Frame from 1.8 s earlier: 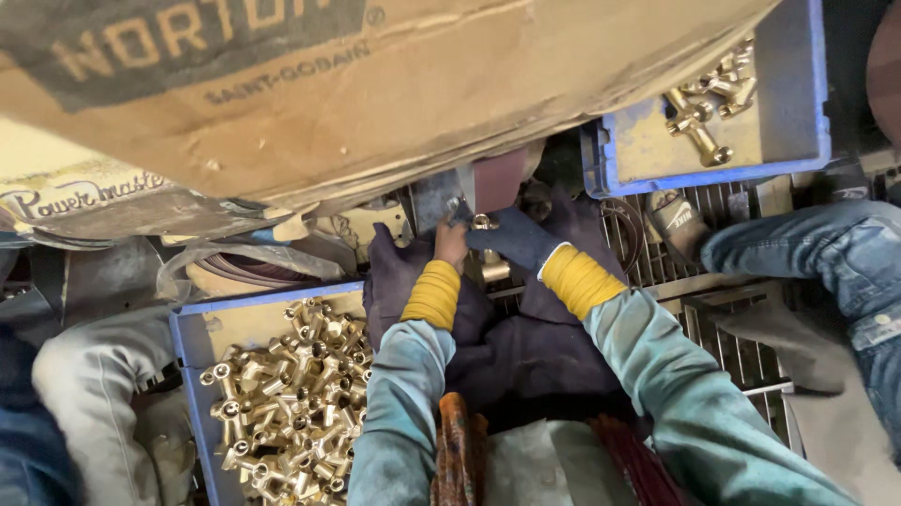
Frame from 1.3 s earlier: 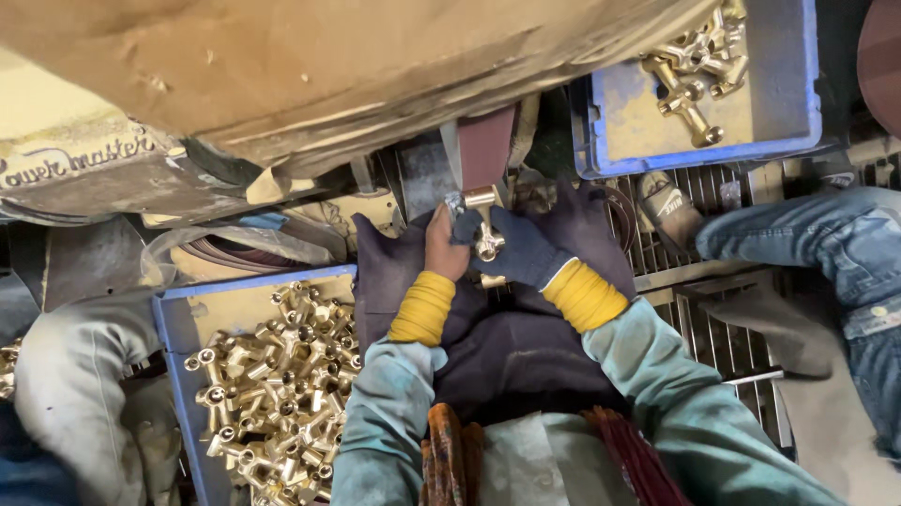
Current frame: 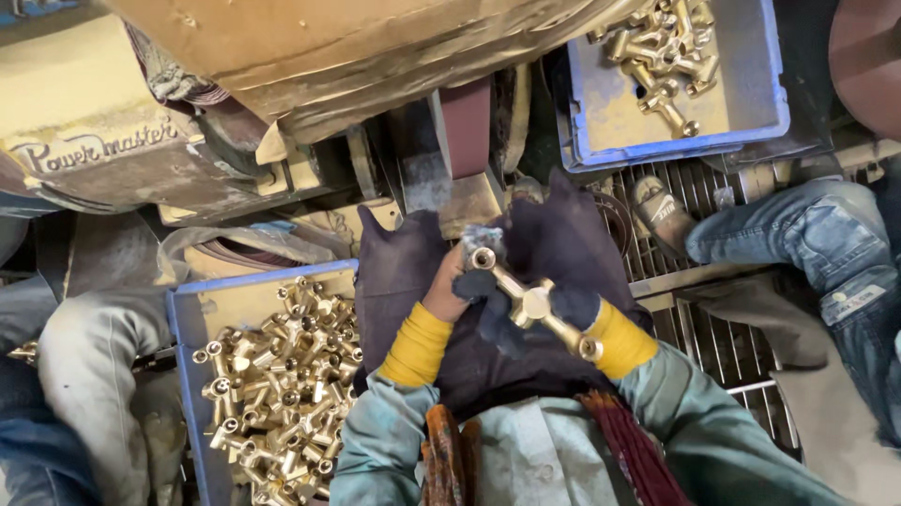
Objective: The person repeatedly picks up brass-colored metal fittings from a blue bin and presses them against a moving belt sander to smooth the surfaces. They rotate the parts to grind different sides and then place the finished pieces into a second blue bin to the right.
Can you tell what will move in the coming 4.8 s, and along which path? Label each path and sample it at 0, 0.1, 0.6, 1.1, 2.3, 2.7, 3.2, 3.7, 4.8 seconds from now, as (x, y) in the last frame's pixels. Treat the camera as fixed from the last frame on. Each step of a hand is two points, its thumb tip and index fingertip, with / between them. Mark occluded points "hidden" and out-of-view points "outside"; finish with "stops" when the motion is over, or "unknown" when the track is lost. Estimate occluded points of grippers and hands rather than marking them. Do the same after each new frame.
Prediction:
brass cross-shaped pipe fitting: (534, 304) (516, 294) (484, 216) (491, 199) (481, 207) (495, 231) (490, 256) (487, 229) (484, 216)
left hand: (494, 271)/(496, 238) (500, 263)/(495, 243) (468, 193)/(468, 181) (466, 201)/(467, 187) (458, 207)/(460, 187) (444, 216)/(445, 201) (449, 281)/(454, 255) (459, 220)/(466, 190) (465, 200)/(470, 195)
right hand: (530, 326)/(494, 285) (524, 311)/(507, 262) (469, 236)/(483, 202) (470, 198)/(461, 190) (468, 209)/(463, 186) (479, 252)/(498, 204) (508, 300)/(522, 237) (476, 251)/(485, 215) (468, 224)/(465, 201)

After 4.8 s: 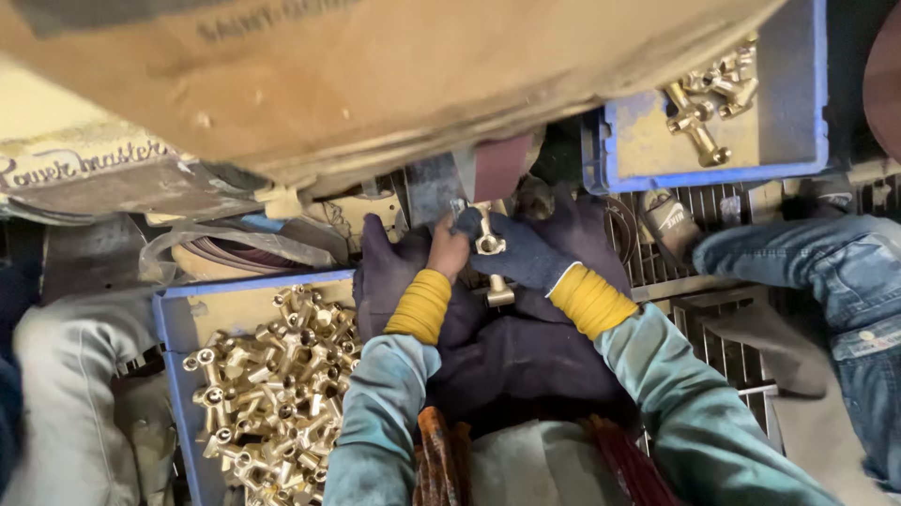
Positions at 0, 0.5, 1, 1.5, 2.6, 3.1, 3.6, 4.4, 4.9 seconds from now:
brass cross-shaped pipe fitting: (490, 245) (489, 236) (495, 254) (491, 248) (491, 267) (498, 228) (498, 248) (494, 241) (533, 349)
left hand: (469, 222)/(474, 215) (464, 224)/(464, 205) (477, 228)/(481, 224) (466, 228)/(469, 210) (469, 242)/(472, 228) (471, 224)/(475, 210) (473, 232)/(478, 202) (467, 226)/(470, 203) (485, 324)/(495, 289)
right hand: (475, 261)/(473, 233) (473, 252)/(476, 225) (483, 271)/(480, 233) (479, 265)/(472, 224) (477, 288)/(488, 252) (482, 238)/(474, 224) (481, 262)/(478, 237) (480, 256)/(473, 219) (541, 387)/(505, 343)

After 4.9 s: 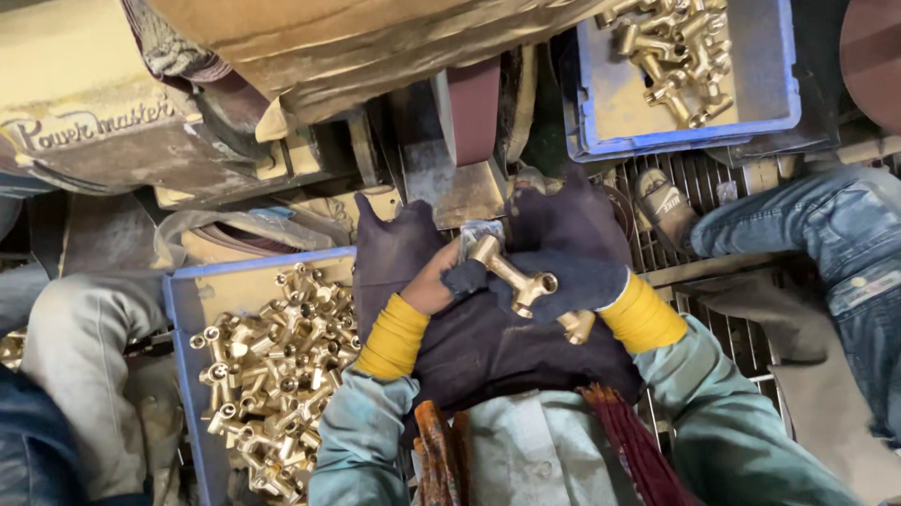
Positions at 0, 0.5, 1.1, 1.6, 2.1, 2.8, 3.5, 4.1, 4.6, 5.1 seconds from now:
brass cross-shaped pipe fitting: (529, 288) (547, 204) (520, 127) (520, 143) (522, 161) (553, 233) (521, 132) (520, 145) (528, 159) (537, 263)
left hand: (483, 266)/(492, 235) (495, 240)/(490, 206) (494, 177)/(498, 171) (486, 176)/(488, 180) (481, 184)/(483, 184) (499, 268)/(483, 230) (491, 182)/(492, 174) (487, 176)/(489, 181) (488, 174)/(490, 181) (485, 271)/(480, 235)
right hand: (537, 320)/(503, 286) (535, 226)/(537, 188) (516, 121)/(515, 118) (522, 137)/(512, 140) (498, 191)/(510, 174) (592, 190)/(553, 194) (514, 125)/(511, 122) (505, 170)/(514, 144) (506, 179)/(519, 151) (541, 275)/(540, 239)

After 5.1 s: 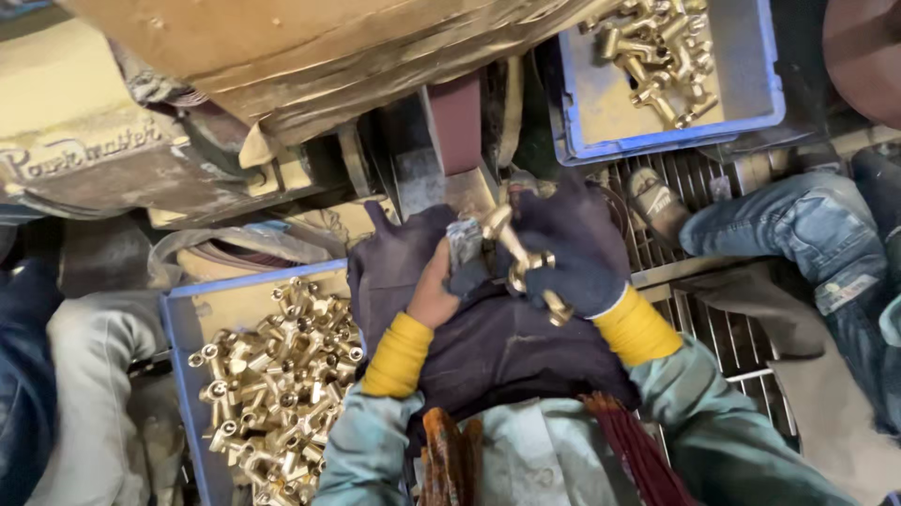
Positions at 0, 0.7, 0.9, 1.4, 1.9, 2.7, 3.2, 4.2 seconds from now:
brass cross-shaped pipe fitting: (527, 263) (525, 146) (514, 121) (517, 119) (520, 142) (551, 223) (533, 175) (514, 142)
left hand: (477, 270)/(471, 234) (485, 196)/(484, 173) (487, 172)/(487, 163) (487, 167)/(487, 164) (480, 168)/(482, 177) (483, 256)/(488, 237) (487, 218)/(479, 185) (477, 166)/(478, 170)
right hand: (531, 274)/(529, 238) (529, 152)/(521, 131) (516, 115)/(508, 108) (515, 117)/(509, 115) (525, 138)/(508, 141) (514, 241)/(538, 203) (527, 177)/(527, 147) (514, 141)/(511, 141)

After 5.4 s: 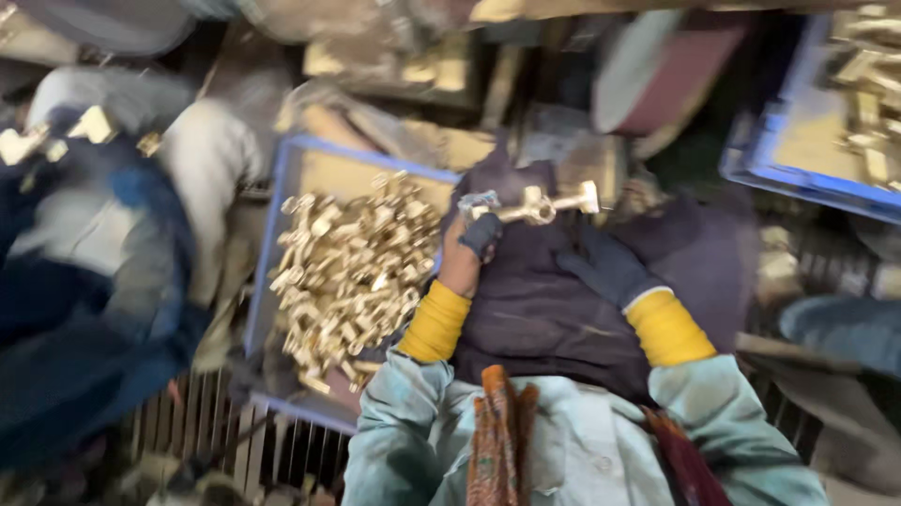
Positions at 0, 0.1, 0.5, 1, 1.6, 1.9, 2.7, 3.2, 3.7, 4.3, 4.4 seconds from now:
brass cross-shaped pipe fitting: (535, 207) (495, 189) hidden hidden hidden hidden hidden hidden hidden hidden hidden
brass cross-shaped pipe fitting: outside outside outside outside outside outside (818, 231) (629, 287) (613, 200) (603, 194) (601, 193)
left hand: (481, 217)/(488, 218) (442, 212)/(457, 209) (339, 276)/(369, 258) (387, 211)/(409, 202) (407, 200)/(430, 205) (421, 204)/(444, 225) (586, 243)/(599, 227) (655, 264)/(650, 224) (620, 164)/(625, 159) (598, 166)/(612, 146) (608, 159)/(610, 149)
right hand: (563, 261)/(578, 229) (568, 279)/(570, 254) (555, 279)/(560, 267) (561, 256)/(568, 246) (585, 253)/(595, 212) (875, 128)/outside (886, 215)/(855, 191) (628, 318)/(624, 268) (603, 208)/(627, 177) (593, 189)/(607, 159) (593, 194)/(616, 166)

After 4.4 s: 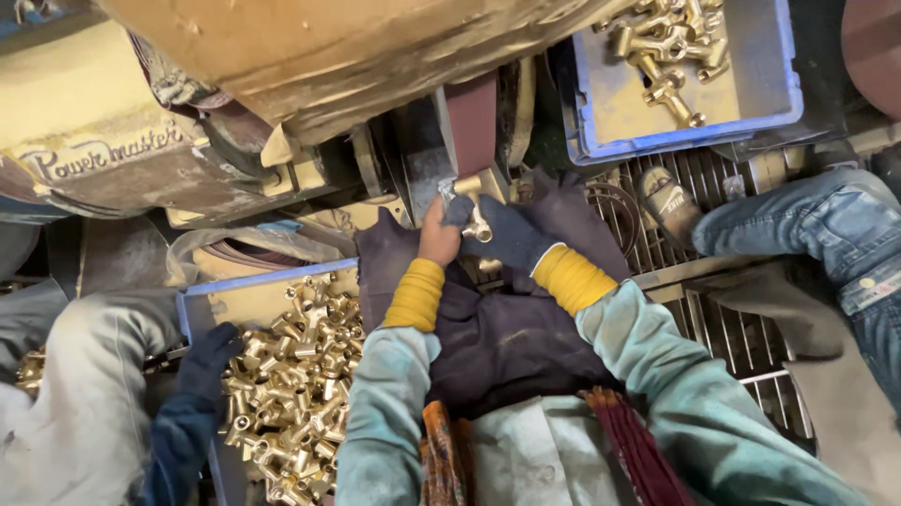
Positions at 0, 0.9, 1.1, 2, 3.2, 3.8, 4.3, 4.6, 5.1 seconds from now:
brass cross-shaped pipe fitting: (477, 226) (489, 223) (487, 216) (485, 216) (498, 279) (490, 222) (490, 227) (486, 243) (480, 210)
left hand: (464, 205)/(463, 193) (465, 215)/(469, 198) (461, 207)/(465, 197) (460, 205)/(461, 191) (499, 270)/(482, 236) (465, 211)/(470, 188) (471, 202)/(470, 191) (466, 212)/(463, 197) (458, 199)/(460, 188)
right hand: (464, 244)/(472, 210) (471, 221)/(461, 206) (467, 209)/(458, 209) (467, 205)/(462, 201) (482, 305)/(481, 255) (474, 227)/(468, 200) (475, 233)/(473, 201) (471, 251)/(479, 215) (468, 204)/(463, 187)

